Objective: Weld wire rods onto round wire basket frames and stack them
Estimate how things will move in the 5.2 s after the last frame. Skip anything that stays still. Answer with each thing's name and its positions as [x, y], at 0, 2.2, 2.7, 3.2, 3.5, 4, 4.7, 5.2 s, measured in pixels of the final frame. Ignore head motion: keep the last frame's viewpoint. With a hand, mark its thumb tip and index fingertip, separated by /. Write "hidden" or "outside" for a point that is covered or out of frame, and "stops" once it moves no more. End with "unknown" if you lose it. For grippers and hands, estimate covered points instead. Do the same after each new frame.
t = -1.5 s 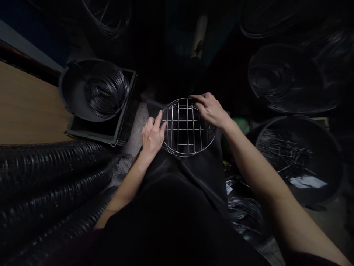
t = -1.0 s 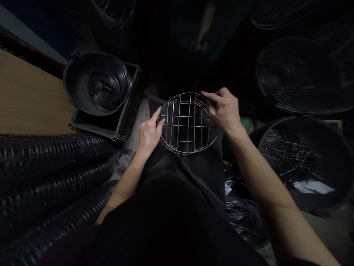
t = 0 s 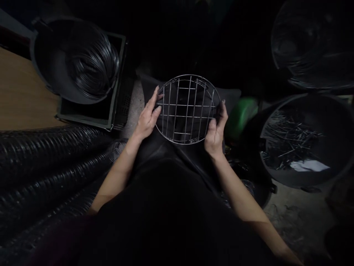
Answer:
round wire basket frame: [188, 109] [183, 90] [179, 113] [186, 116] [183, 115] [187, 110] [193, 108] [190, 107]
left hand: [161, 106]/[160, 87] [100, 73]/[97, 77] unknown
right hand: [211, 122]/[220, 101] [178, 137]/[172, 132] [171, 142]/[170, 136] [188, 157]/[183, 151] [237, 110]/[223, 104] [219, 117]/[217, 108] [199, 143]/[209, 130] [182, 142]/[209, 127]

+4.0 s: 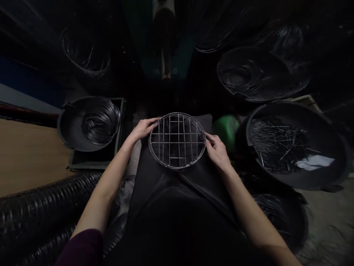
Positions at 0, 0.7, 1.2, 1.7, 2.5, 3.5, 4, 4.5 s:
round wire basket frame: [177, 140] [187, 135] [186, 134] [181, 141] [185, 136] [163, 137] [167, 139] [174, 142]
small blue and white drink carton: [235, 186] [235, 186] [235, 186] [235, 186] [235, 186] [235, 186] [246, 195] [262, 198]
left hand: [161, 125]/[163, 119] [162, 125]/[164, 121] [161, 123]/[162, 120] [160, 125]/[162, 118] [163, 124]/[165, 119] [167, 121]/[167, 108] unknown
right hand: [204, 140]/[201, 133] [196, 165]/[202, 152] [182, 168]/[202, 149] [203, 147]/[206, 138] [190, 169]/[203, 150] [179, 164]/[192, 139] [245, 183]/[248, 182] [270, 196]/[267, 183]

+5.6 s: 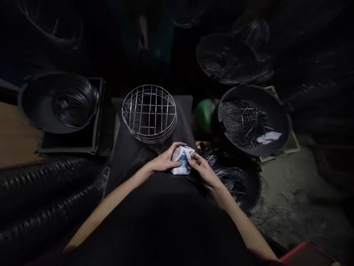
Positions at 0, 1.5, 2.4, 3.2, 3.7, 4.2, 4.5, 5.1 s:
small blue and white drink carton: [182, 160] [182, 156] [179, 159] [178, 154] stops
white drinking straw: [189, 156] hidden [175, 145] [167, 115] [167, 103] [166, 90] [165, 83] [185, 115]
left hand: [183, 165]/[185, 145] [183, 153]/[178, 156] [174, 138]/[175, 139] [162, 107]/[158, 111] unknown
right hand: [190, 158]/[191, 161] [201, 136]/[196, 139] [174, 152]/[171, 151] [191, 119]/[182, 135] [189, 102]/[189, 103] [184, 120]/[186, 119] [195, 105]/[196, 101] [203, 111]/[199, 106]

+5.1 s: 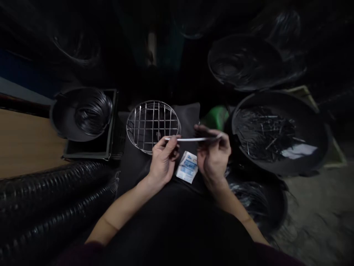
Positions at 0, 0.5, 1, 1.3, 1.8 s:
small blue and white drink carton: [188, 168] [195, 164] [184, 163] [187, 160] [186, 159]
white drinking straw: [191, 139] [243, 154] [256, 159] [255, 158] [227, 162]
left hand: [178, 135]/[179, 138] [202, 177]/[198, 146] [189, 176]/[176, 142] [191, 173]/[181, 139] [191, 173]/[183, 140]
right hand: [210, 136]/[207, 131] [261, 149]/[241, 152] [271, 154]/[248, 159] [275, 153]/[238, 162] [236, 158]/[216, 166]

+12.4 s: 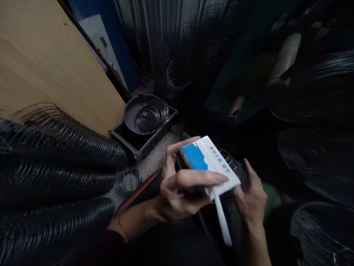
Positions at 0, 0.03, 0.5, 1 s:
right hand: [228, 171]/[242, 159] [230, 172]/[244, 159] [207, 171]/[214, 165] [210, 171]/[212, 166]

